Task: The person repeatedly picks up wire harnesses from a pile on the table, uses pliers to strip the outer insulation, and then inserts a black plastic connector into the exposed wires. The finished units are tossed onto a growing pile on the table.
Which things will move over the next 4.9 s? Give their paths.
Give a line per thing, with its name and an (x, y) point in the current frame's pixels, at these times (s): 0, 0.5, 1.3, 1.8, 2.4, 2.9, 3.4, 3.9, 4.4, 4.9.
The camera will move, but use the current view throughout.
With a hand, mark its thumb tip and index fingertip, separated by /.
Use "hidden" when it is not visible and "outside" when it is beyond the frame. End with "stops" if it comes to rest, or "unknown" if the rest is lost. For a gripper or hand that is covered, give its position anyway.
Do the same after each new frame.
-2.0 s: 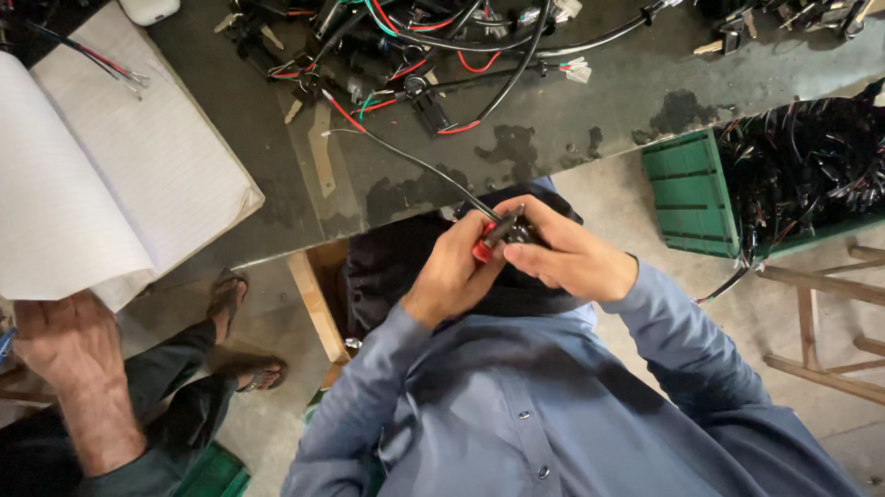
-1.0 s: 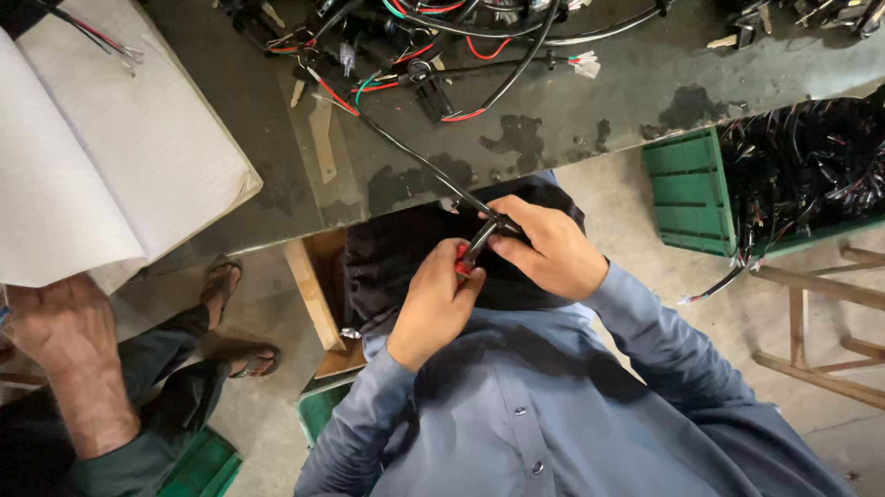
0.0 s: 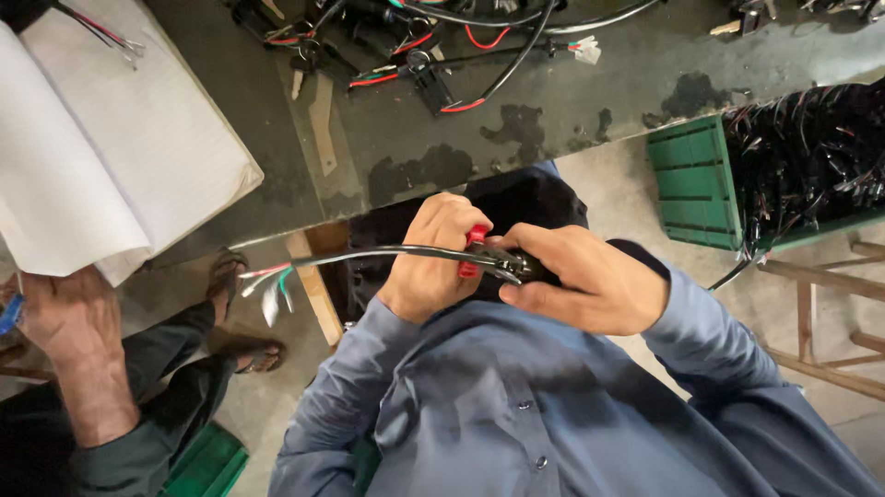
red-handled needle-nose pliers: (474, 254) (446, 247) (400, 131) stops
black ignition switch wire harness: (422, 251) (632, 115) hidden hidden hidden hidden hidden hidden hidden hidden
black ignition switch wire harness: (488, 95) (488, 95) (514, 67) (534, 99) (528, 203) (413, 193) (449, 158) (406, 161) (388, 209) (422, 183)
left hand: (485, 254)/(482, 228) (450, 250)/(432, 234) (504, 103)/(488, 50) (490, 134)/(502, 126) (495, 231)/(496, 242) (405, 202)/(444, 201) (471, 221)/(461, 196) (468, 221)/(448, 196) (486, 227)/(482, 209) (478, 247)/(486, 222)
right hand: (524, 296)/(508, 266) (620, 161)/(616, 150) (475, 274)/(472, 257) (538, 218)/(523, 205) (564, 160)/(544, 157) (479, 249)/(481, 226) (486, 239)/(487, 202) (481, 247)/(475, 212) (488, 238)/(488, 212) (490, 240)/(490, 228)

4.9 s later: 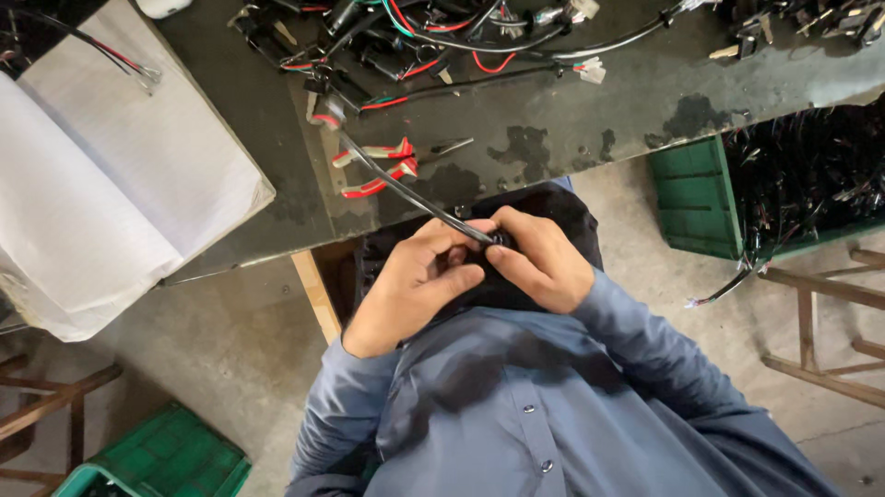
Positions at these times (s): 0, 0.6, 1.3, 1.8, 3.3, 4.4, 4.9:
red-handled needle-nose pliers: (398, 162) (415, 177) (482, 245) (465, 255) (443, 147) stops
black ignition switch wire harness: (420, 203) (502, 149) (450, 185) (442, 179) hidden hidden hidden
black ignition switch wire harness: (440, 90) (440, 90) (440, 90) (440, 90) (440, 90) (413, 217) (380, 248)
left hand: (478, 266)/(485, 240) (417, 199)/(396, 156) (490, 261)/(481, 241) (477, 263)/(460, 255) (437, 161)/(428, 120) (416, 230)/(443, 248) (371, 273)/(411, 268)
right hand: (490, 258)/(490, 245) (511, 225)/(512, 197) (507, 247)/(488, 211) (500, 238)/(495, 204) (538, 96)/(546, 55) (481, 289)/(473, 248) (467, 303)/(453, 282)

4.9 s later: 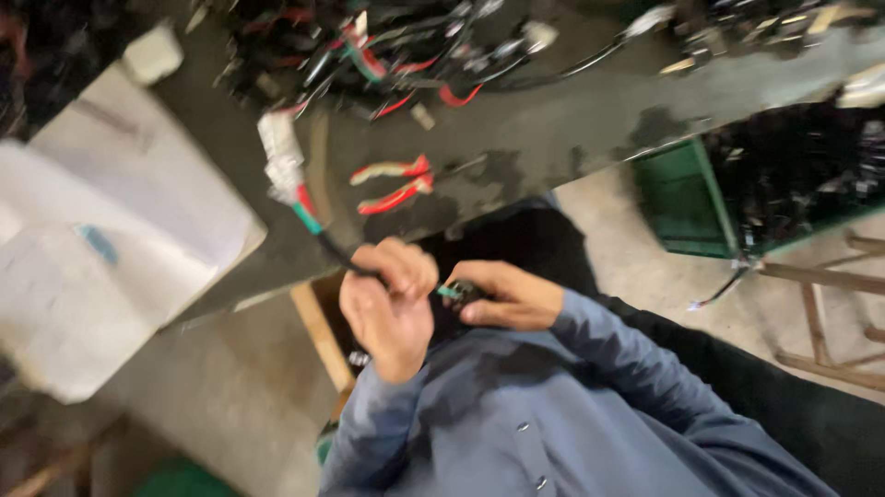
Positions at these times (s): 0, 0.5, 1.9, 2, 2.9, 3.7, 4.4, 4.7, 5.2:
red-handled needle-nose pliers: (415, 178) (415, 178) (415, 178) (415, 178) (415, 178) (425, 165) (472, 312) (482, 272) (456, 278)
black ignition switch wire harness: (366, 269) (525, 276) (398, 237) (401, 234) (395, 257) (483, 184) (462, 202) (433, 220) (428, 198)
left hand: (355, 295)/(396, 286) (517, 288)/(512, 296) (447, 265)/(429, 236) (450, 265)/(432, 236) (470, 277)/(471, 266) (431, 200)/(389, 143) (484, 317)/(475, 299) (495, 280)/(488, 265) (463, 289)/(450, 269)
right hand: (458, 317)/(444, 296) (639, 202)/(591, 243) (459, 290)/(463, 291) (458, 286)/(457, 292) (472, 293)/(479, 277) (502, 254)/(505, 233) (512, 274)/(510, 246) (500, 270)/(482, 247) (489, 260)/(482, 229)

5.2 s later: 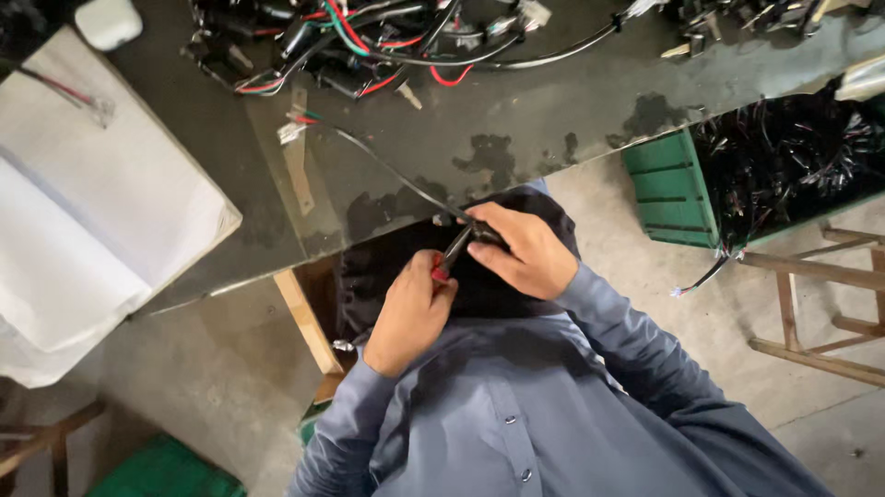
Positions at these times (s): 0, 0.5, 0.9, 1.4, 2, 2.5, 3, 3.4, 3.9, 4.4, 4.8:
red-handled needle-nose pliers: (444, 269) (443, 266) (446, 256) (447, 257) (405, 101) stops
black ignition switch wire harness: (415, 189) (409, 194) (416, 184) (412, 218) hidden hidden hidden hidden hidden hidden hidden
black ignition switch wire harness: hidden hidden hidden hidden (396, 34) (467, 194) (505, 244) (362, 235) (381, 209) (392, 206) (387, 243)
left hand: (451, 281)/(438, 261) (459, 270)/(438, 263) (470, 264)/(452, 251) (461, 269)/(448, 254) (417, 88)/(406, 40) (455, 247)/(451, 253) (477, 269)/(476, 276) (353, 238)/(388, 259) (430, 248)/(419, 228) (430, 249)/(419, 231) (458, 281)/(449, 252)
right hand: (477, 251)/(470, 220) (474, 244)/(470, 214) (469, 245)/(476, 217) (477, 264)/(483, 243) (498, 233)/(515, 214) (539, 188)/(511, 181) (522, 207)/(504, 215) (446, 284)/(450, 284) (449, 270)/(449, 245) (449, 273)/(449, 256) (460, 281)/(466, 261)

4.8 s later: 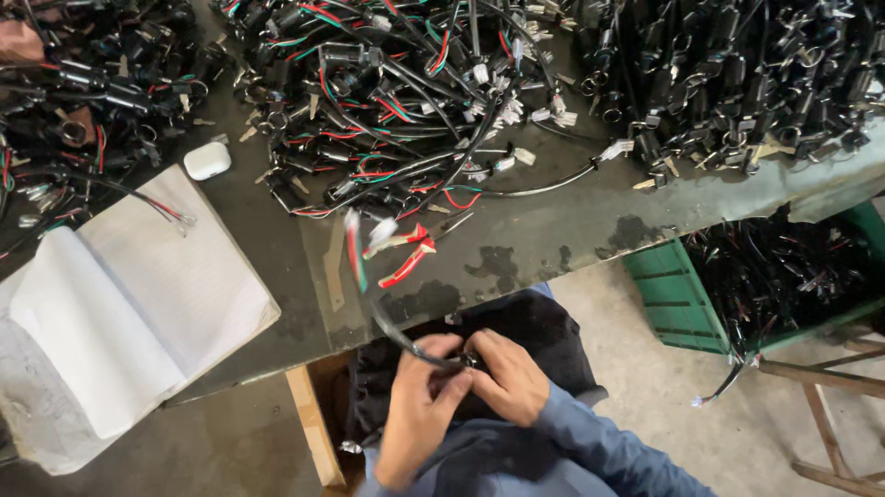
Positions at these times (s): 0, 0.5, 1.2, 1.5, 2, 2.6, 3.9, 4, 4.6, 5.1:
red-handled needle-nose pliers: (418, 243) (418, 243) (435, 266) (463, 387) (466, 369) (464, 375) (455, 354) (432, 335) (390, 242) (390, 242)
black ignition switch wire harness: (400, 338) (416, 326) (471, 267) (454, 293) (448, 289) (439, 300) (479, 295) (607, 202) (637, 145) (637, 145)
black ignition switch wire harness: hidden hidden hidden hidden hidden hidden hidden hidden (312, 163) (489, 351)
left hand: (462, 373)/(454, 346) (461, 379)/(468, 357) (439, 284)/(422, 262) (482, 396)/(474, 385) (475, 379)/(463, 369) (477, 380)/(464, 364) (471, 364)/(451, 351) (448, 345)/(425, 333) (323, 215)/(338, 211) (488, 382)/(480, 363)
right hand: (465, 373)/(470, 355) (474, 370)/(477, 367) (484, 333)/(483, 310) (490, 361)/(481, 330) (492, 352)/(486, 323) (489, 350)/(493, 320) (520, 323)/(517, 298) (580, 262)/(603, 228) (453, 378)/(452, 364) (514, 307)/(496, 318)

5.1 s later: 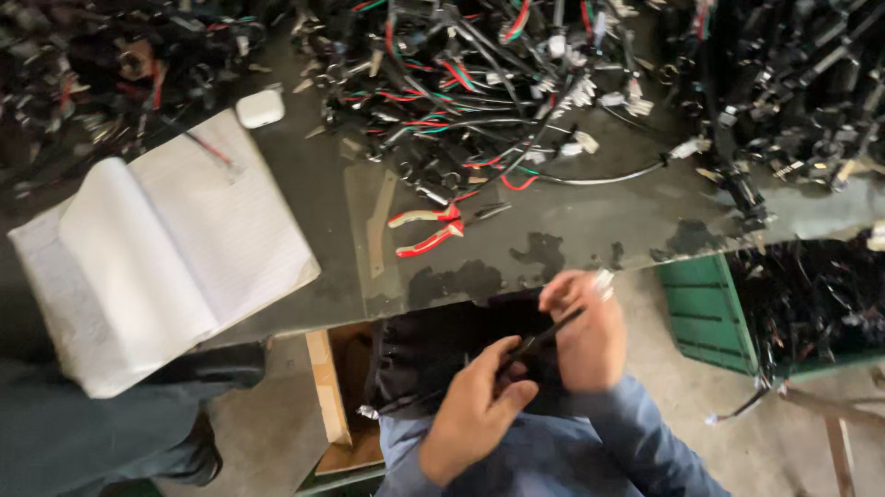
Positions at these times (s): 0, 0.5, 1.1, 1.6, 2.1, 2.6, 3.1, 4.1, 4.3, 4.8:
red-handled needle-nose pliers: (445, 225) (445, 225) (445, 225) (445, 225) (445, 225) (445, 225) (445, 225) (477, 342) stops
black ignition switch wire harness: (530, 345) (459, 304) (446, 297) (449, 296) (443, 302) (454, 306) (489, 272) (471, 272) (466, 272) (455, 273)
left hand: (523, 377)/(516, 356) (449, 326)/(467, 347) (482, 334)/(478, 320) (482, 340)/(472, 311) (501, 353)/(500, 336) (490, 365)/(499, 345) (463, 283)/(433, 230) (493, 360)/(484, 341) (484, 350)/(469, 341) (494, 345)/(479, 332)
right hand: (564, 305)/(541, 313) (478, 383)/(478, 365) (494, 353)/(491, 328) (491, 355)/(486, 329) (505, 361)/(508, 349) (504, 362)/(508, 355) (504, 343)/(501, 319) (509, 333)/(501, 297) (508, 331)/(503, 307) (507, 326)/(513, 301)

